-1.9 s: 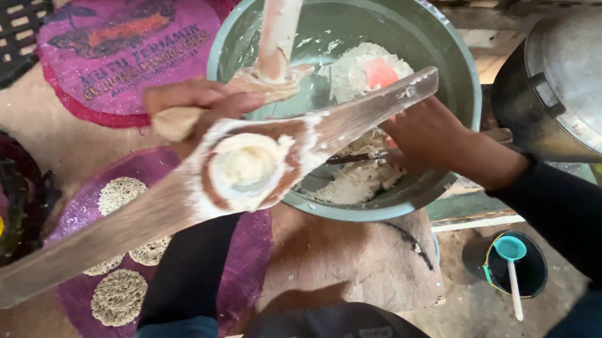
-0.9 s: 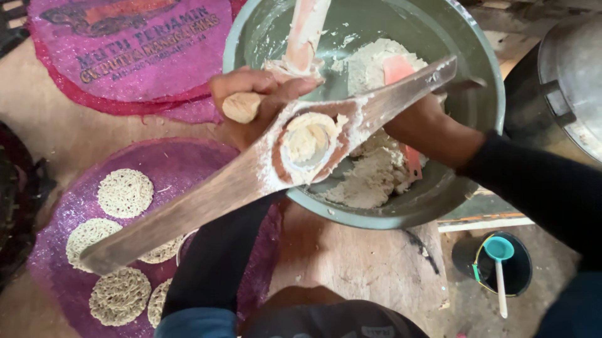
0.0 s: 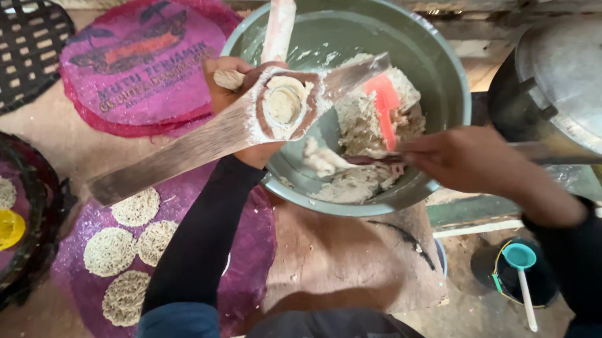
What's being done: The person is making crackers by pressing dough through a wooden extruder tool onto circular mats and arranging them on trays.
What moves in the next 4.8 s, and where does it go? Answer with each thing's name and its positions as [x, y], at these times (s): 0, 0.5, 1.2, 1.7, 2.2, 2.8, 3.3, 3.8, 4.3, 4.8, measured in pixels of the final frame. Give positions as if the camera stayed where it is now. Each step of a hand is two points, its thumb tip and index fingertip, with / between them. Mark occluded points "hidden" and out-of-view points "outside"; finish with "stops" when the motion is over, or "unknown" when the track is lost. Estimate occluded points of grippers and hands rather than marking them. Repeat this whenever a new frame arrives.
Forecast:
dark wooden extruder with metal barrel: [282, 103] [338, 112] [340, 82] [314, 78] [326, 95] [330, 92] [32, 194] [123, 245] [236, 281] [257, 213]
light wooden plunger: [275, 52] [326, 65] [307, 45] [297, 34] [280, 34] [299, 45] [287, 230] [329, 215] [256, 270] [298, 188]
long dark dough knife: [414, 158] [451, 120] [361, 18] [390, 109] [417, 153] [452, 148] [426, 143] [408, 139] stops
left hand: [317, 100]/[285, 81] [355, 84]/[321, 77] [348, 77]/[324, 62] [340, 74]/[311, 55] [331, 66]/[295, 55] [342, 99]/[322, 55] [197, 133]/[157, 94] [163, 229]/[142, 223] [254, 304]/[242, 279] [173, 215]/[181, 195]
right hand: [410, 167]/[401, 150] [461, 119]/[456, 127] [400, 135]/[403, 91] [414, 152]/[414, 122] [430, 162]/[417, 174] [504, 189]/[482, 156] [367, 169]/[361, 146] [302, 228]/[298, 179] [261, 319]/[240, 259] [328, 232]/[303, 221]

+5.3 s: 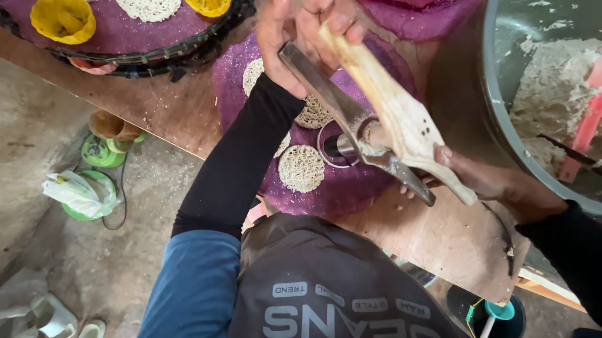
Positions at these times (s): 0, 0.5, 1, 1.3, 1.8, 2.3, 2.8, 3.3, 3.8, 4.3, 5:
dark wooden extruder with metal barrel: [369, 137] [353, 141] [355, 124] [332, 122] [345, 128] [358, 110] [272, 77] [269, 84] [269, 87] [324, 121] [580, 178]
light wooden plunger: [409, 127] [386, 132] [397, 121] [368, 120] [379, 122] [400, 113] [332, 65] [325, 71] [320, 71] [399, 163] outside
white ring mold: [339, 145] [339, 145] [339, 145] [339, 145] [339, 145] [339, 145] [337, 141] [338, 142] [346, 190] [343, 195] [343, 195]
left hand: [287, 23]/[306, 9] [267, 8]/[284, 18] [283, 7]/[301, 18] outside/[263, 7] [269, 11]/[286, 18] [301, 71]/[309, 43] [347, 110]/[333, 64] [337, 115]/[326, 74] [334, 115]/[323, 79] [387, 160]/[407, 136] [568, 199]/[585, 163]
right hand: [442, 149]/[402, 168] [417, 148]/[392, 170] [422, 144]/[432, 177] [391, 143]/[394, 164] [401, 146]/[421, 179] [420, 144]/[408, 145] [338, 166]/[348, 117] [335, 171]/[342, 123] [335, 215]/[368, 160] [563, 143]/[546, 123] outside

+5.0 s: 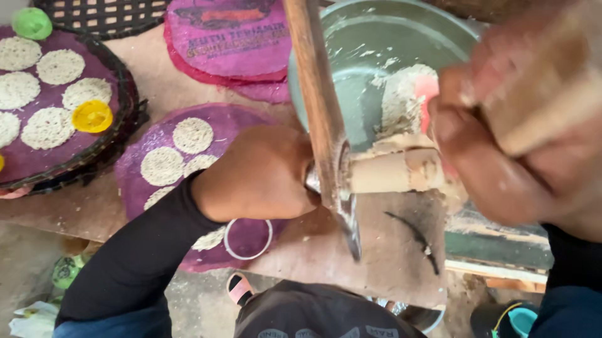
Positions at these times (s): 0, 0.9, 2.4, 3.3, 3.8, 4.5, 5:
dark wooden extruder with metal barrel: [335, 177] [401, 155] [379, 83] [370, 78] [372, 62] [410, 82] [402, 52]
light wooden plunger: [447, 160] hidden [369, 13] [353, 31] [360, 14] [396, 38] [373, 19]
long dark dough knife: [384, 156] [384, 156] [438, 159] [480, 149] [487, 159] [551, 139] [445, 91]
left hand: [334, 194]/[334, 165] [446, 175]/[454, 135] [380, 57]/[350, 8] [387, 60]/[358, 34] [394, 53]/[364, 28] [417, 85]/[411, 65] [408, 50]/[387, 24]

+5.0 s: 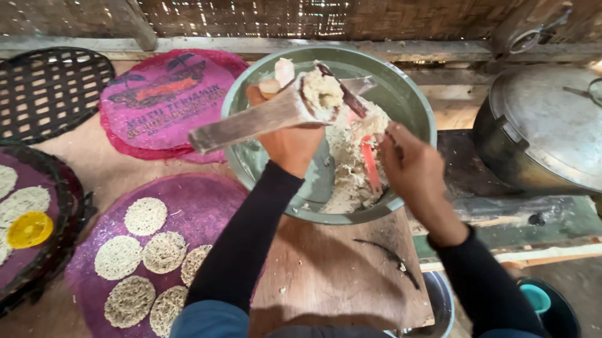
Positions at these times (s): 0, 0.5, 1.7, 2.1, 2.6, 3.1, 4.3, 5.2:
dark wooden extruder with metal barrel: [315, 99] [173, 60] [175, 322] [182, 275] [190, 280] [193, 291] [165, 286] [171, 271]
light wooden plunger: [281, 79] [226, 121] [187, 300] [218, 242] [207, 247] [207, 260] [190, 261] [197, 246]
long dark dough knife: [369, 117] [396, 154] [352, 147] stops
left hand: [320, 95]/[295, 80] [219, 78]/[189, 52] [183, 327]/[171, 309] [198, 292]/[183, 267] [23, 292]/[91, 274] [43, 292]/[62, 287] [64, 279]/[78, 274] [187, 277]/[164, 247]
right hand: [383, 133]/[387, 128] [381, 158]/[380, 141] outside/[184, 253] [242, 287]/[242, 259] [267, 231]/[275, 248] [267, 241]/[285, 255] [222, 261]/[268, 261] [231, 249]/[237, 263]

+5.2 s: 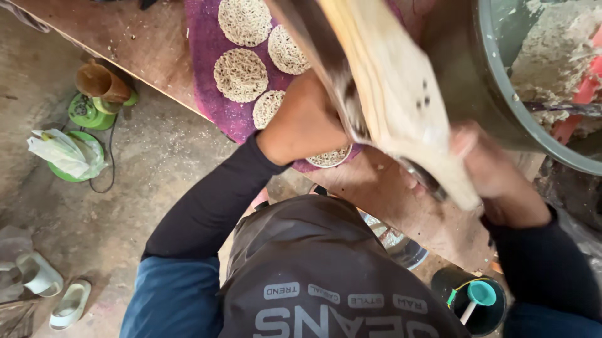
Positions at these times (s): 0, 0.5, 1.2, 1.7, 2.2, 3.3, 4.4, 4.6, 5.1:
dark wooden extruder with metal barrel: [350, 108] [275, 101] [282, 96] [272, 98] [246, 95] [59, 131] [202, 176] [229, 185] [332, 195]
light wooden plunger: [404, 103] [313, 42] [313, 46] [299, 48] [254, 39] [162, 127] [269, 237] [315, 226] [420, 268]
white ring mold: [328, 148] [333, 142] [339, 142] [357, 138] [384, 117] [303, 158] stops
round purple mesh mat with crackers: [292, 70] [292, 70] [292, 70] [292, 70] [292, 70] [311, 93] [311, 81] stops
left hand: [372, 129]/[374, 76] [326, 93]/[308, 55] [327, 103]/[316, 66] [324, 102]/[313, 67] [296, 96]/[280, 58] [212, 137]/[204, 110] [279, 232]/[266, 197] [322, 242]/[329, 207] [303, 197]/[310, 174]
right hand: [451, 138]/[410, 150] [341, 132]/[324, 109] [332, 174]/[363, 107] [348, 164]/[372, 102] [369, 129]/[410, 75] [407, 110]/[399, 103] [411, 238]/[409, 214] [437, 206]/[422, 211] [457, 164]/[508, 124]

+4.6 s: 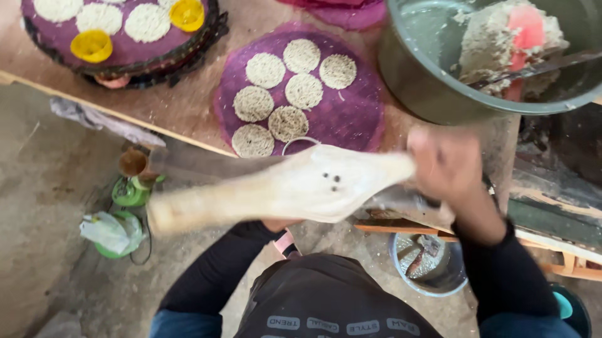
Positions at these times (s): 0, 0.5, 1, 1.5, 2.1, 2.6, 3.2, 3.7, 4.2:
dark wooden extruder with metal barrel: [254, 166] [330, 143] [357, 121] [449, 115] [486, 55] [504, 32] outside outside [564, 6]
light wooden plunger: [327, 183] [393, 142] [486, 104] [553, 28] outside outside outside outside outside
long dark dough knife: [546, 67] [546, 67] [546, 67] [546, 67] outside outside [601, 73] outside outside
left hand: [338, 201]/[335, 167] [310, 151]/[310, 132] [354, 155]/[371, 120] [501, 141]/[515, 94] [499, 37]/outside [510, 18]/outside outside outside [574, 0]/outside
right hand: [409, 128]/[406, 146] [389, 65]/[402, 27] [507, 110]/[510, 102] [543, 43]/[549, 27] [570, 75]/[567, 74] [578, 60]/[574, 59] [525, 89]/[528, 95] outside outside

